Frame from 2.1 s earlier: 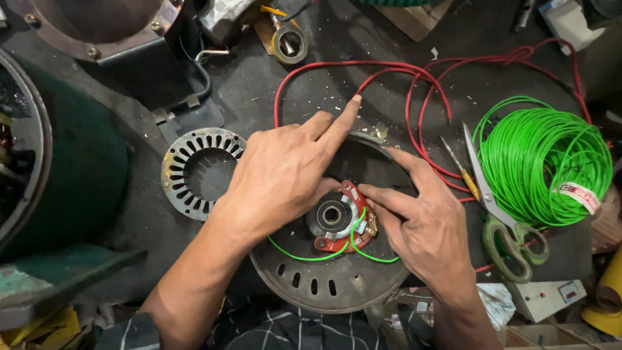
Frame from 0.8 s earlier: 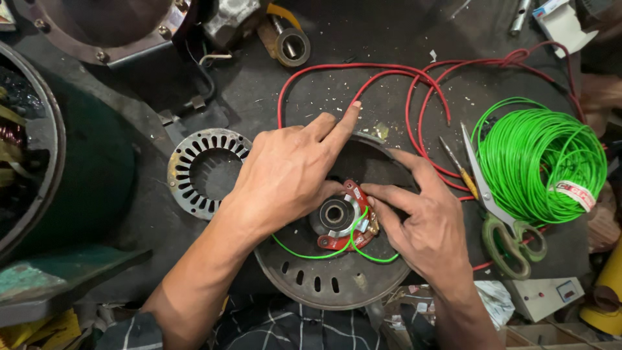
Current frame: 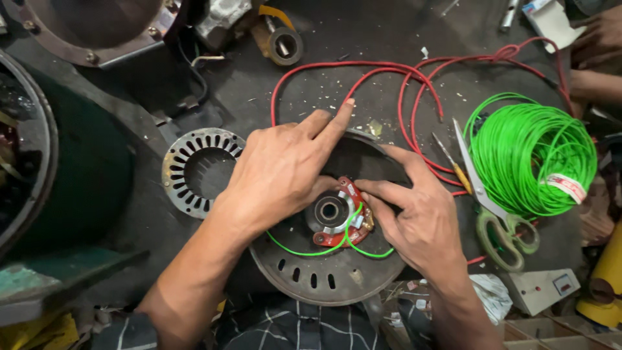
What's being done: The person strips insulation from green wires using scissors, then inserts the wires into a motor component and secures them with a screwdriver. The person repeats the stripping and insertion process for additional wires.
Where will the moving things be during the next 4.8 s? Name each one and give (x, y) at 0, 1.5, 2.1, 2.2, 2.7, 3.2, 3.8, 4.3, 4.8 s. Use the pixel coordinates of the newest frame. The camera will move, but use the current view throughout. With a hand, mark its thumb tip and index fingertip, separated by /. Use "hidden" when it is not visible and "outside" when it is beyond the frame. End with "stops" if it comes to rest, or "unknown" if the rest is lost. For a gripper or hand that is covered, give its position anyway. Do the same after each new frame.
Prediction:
red switch plate with green wires: (355, 218) (332, 198) (334, 205) (329, 206) (314, 214) (304, 221) (301, 220) (302, 225) (302, 229)
green-handled scissors: (490, 207) (490, 207) (453, 193) (451, 202) (461, 206) (434, 227) (371, 331) stops
green-handled screwdriver: (466, 183) (466, 183) (466, 183) (466, 183) (466, 183) (466, 183) (441, 237) (362, 261) (330, 241)
left hand: (337, 187)/(349, 99) (300, 164)/(318, 159) (297, 172)/(317, 163) (292, 174)/(312, 163) (273, 185)/(295, 173) (262, 190)/(288, 182) (262, 191)/(283, 180) (264, 197)/(284, 184) (264, 202)/(286, 186)
right hand: (367, 199)/(359, 178) (348, 170)/(352, 155) (451, 185)/(456, 171) (444, 197)/(452, 183) (464, 197)/(475, 182) (427, 237)/(435, 215) (475, 246)/(500, 245) (415, 248)/(469, 239) (388, 224)/(437, 204)

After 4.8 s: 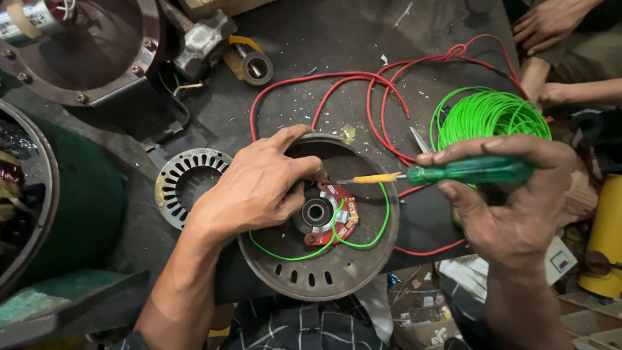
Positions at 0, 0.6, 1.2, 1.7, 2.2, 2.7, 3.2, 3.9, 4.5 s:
red switch plate with green wires: (339, 214) (341, 214) (342, 215) (341, 215) (337, 212) (341, 203) (335, 202) (325, 202) (325, 202)
green-handled screwdriver: (418, 176) (399, 152) (387, 154) (382, 166) (382, 175) (381, 181) (404, 177) (463, 215) (577, 324)
left hand: (296, 191)/(316, 172) (297, 191)/(317, 173) (296, 191)/(319, 174) (297, 195)/(319, 176) (298, 184)/(318, 170) (299, 168)/(312, 141) (295, 167)/(308, 119) (288, 162)/(304, 114) (283, 141)/(292, 102)
right hand: (439, 183)/(493, 149) (412, 153)/(446, 96) (378, 154)/(425, 85) (370, 182)/(420, 125) (380, 193)/(409, 150) (381, 181)/(400, 152) (375, 173)/(371, 152) (482, 216)/(510, 198) (575, 317)/(592, 307)

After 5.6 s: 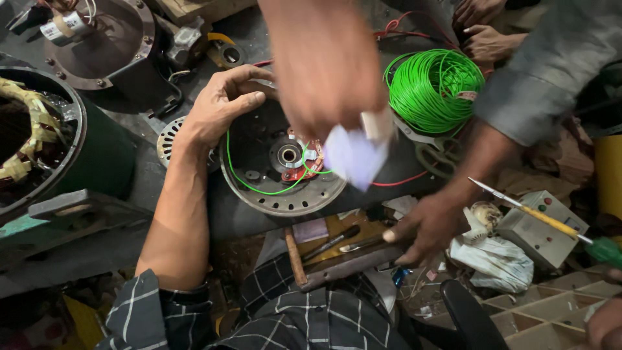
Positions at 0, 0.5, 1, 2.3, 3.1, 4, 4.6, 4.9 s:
red switch plate with green wires: (308, 161) (308, 161) (308, 161) (323, 165) (335, 169) (338, 173) (334, 162) (333, 161)
green-handled screwdriver: (595, 245) (549, 227) (417, 142) (394, 108) stops
left hand: (266, 101)/(278, 82) (269, 96)/(284, 76) (278, 85)/(291, 69) (304, 96)/(317, 79) (313, 101)/(327, 85) (314, 97)/(328, 82) stops
right hand: (578, 245)/(587, 234) (593, 250)/(599, 238) (426, 169)/(428, 154) (314, 203)/(316, 145) (322, 196)/(336, 143) (334, 182)/(335, 152) (329, 169)/(326, 127) (329, 169)/(324, 115)

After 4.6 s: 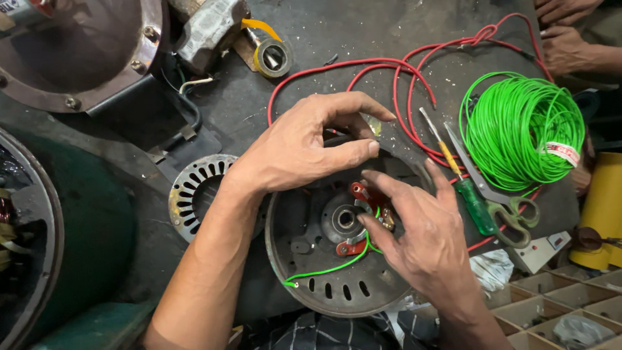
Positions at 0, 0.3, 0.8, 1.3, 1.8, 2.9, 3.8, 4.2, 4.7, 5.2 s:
red switch plate with green wires: (374, 219) (373, 218) (374, 218) (375, 217) (374, 203) (365, 176) (366, 175) (374, 211) stops
left hand: (373, 152)/(388, 121) (373, 152)/(387, 121) (376, 153)/(390, 121) (382, 143)/(395, 115) (376, 132)/(392, 106) (366, 119)/(380, 94) (378, 113)/(392, 87) (367, 113)/(380, 90) (348, 118)/(362, 92) (348, 118)/(362, 93)
right hand: (363, 218)/(370, 173) (362, 218)/(371, 160) (362, 218)/(370, 159) (367, 241)/(366, 216) (349, 251)/(350, 236) (351, 235)/(344, 225) (351, 229)/(339, 217) (444, 179)/(457, 162) (423, 193)/(430, 185) (426, 193)/(436, 176)

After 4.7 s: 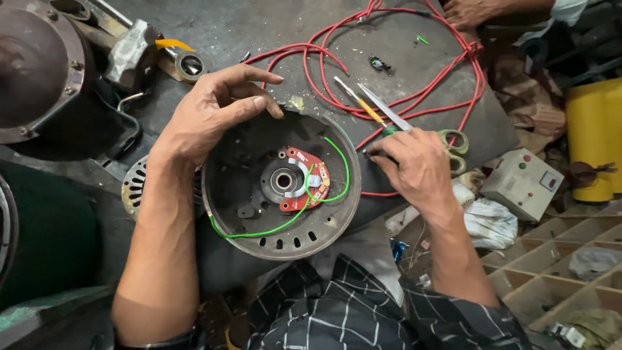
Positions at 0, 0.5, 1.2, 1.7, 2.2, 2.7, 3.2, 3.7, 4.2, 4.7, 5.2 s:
red switch plate with green wires: (310, 180) (310, 180) (308, 186) (305, 200) (314, 190) (369, 206) (358, 228) (318, 292) (297, 307) (298, 308) (305, 313)
green-handled scissors: (413, 132) (413, 132) (413, 132) (413, 132) (413, 132) (413, 132) (413, 132) (400, 113) (439, 119) (415, 270) (420, 279)
left hand: (267, 106)/(278, 84) (267, 106)/(278, 84) (274, 101)/(286, 79) (277, 99)/(288, 77) (276, 98)/(287, 75) (274, 118)/(278, 62) (348, 226)/(359, 181) (292, 250)/(344, 232) (284, 266)/(329, 276) (293, 263)/(332, 248) (305, 270)/(335, 246)
right hand: (373, 161)/(376, 152) (366, 157)/(368, 139) (301, 201)/(293, 152) (298, 221)/(294, 161) (306, 205)/(315, 155) (346, 224)/(385, 172) (365, 237)/(382, 188) (420, 145)/(424, 108) (458, 161)/(453, 116) (452, 298)/(424, 261) (473, 282)/(432, 274)

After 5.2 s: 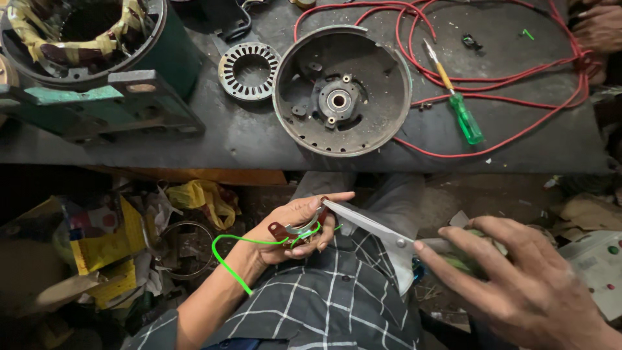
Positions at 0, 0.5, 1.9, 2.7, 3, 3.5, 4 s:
red switch plate with green wires: (302, 228) (301, 231) (313, 218) (314, 224) (311, 221) (310, 220) (312, 211)
green-handled scissors: (413, 248) (409, 255) (416, 239) (411, 242) (416, 251) (405, 239) (422, 231)
left hand: (317, 198)/(350, 197) (316, 203)/(345, 200) (318, 185)/(351, 174) (326, 193)/(356, 188) (321, 193)/(351, 186) (320, 191)/(351, 184) (322, 182)/(350, 181)
right hand: (465, 277)/(425, 245) (437, 271)/(408, 255) (466, 275)/(440, 236) (434, 305)/(408, 231) (446, 286)/(401, 235) (419, 285)/(402, 227) (484, 328)/(450, 218)

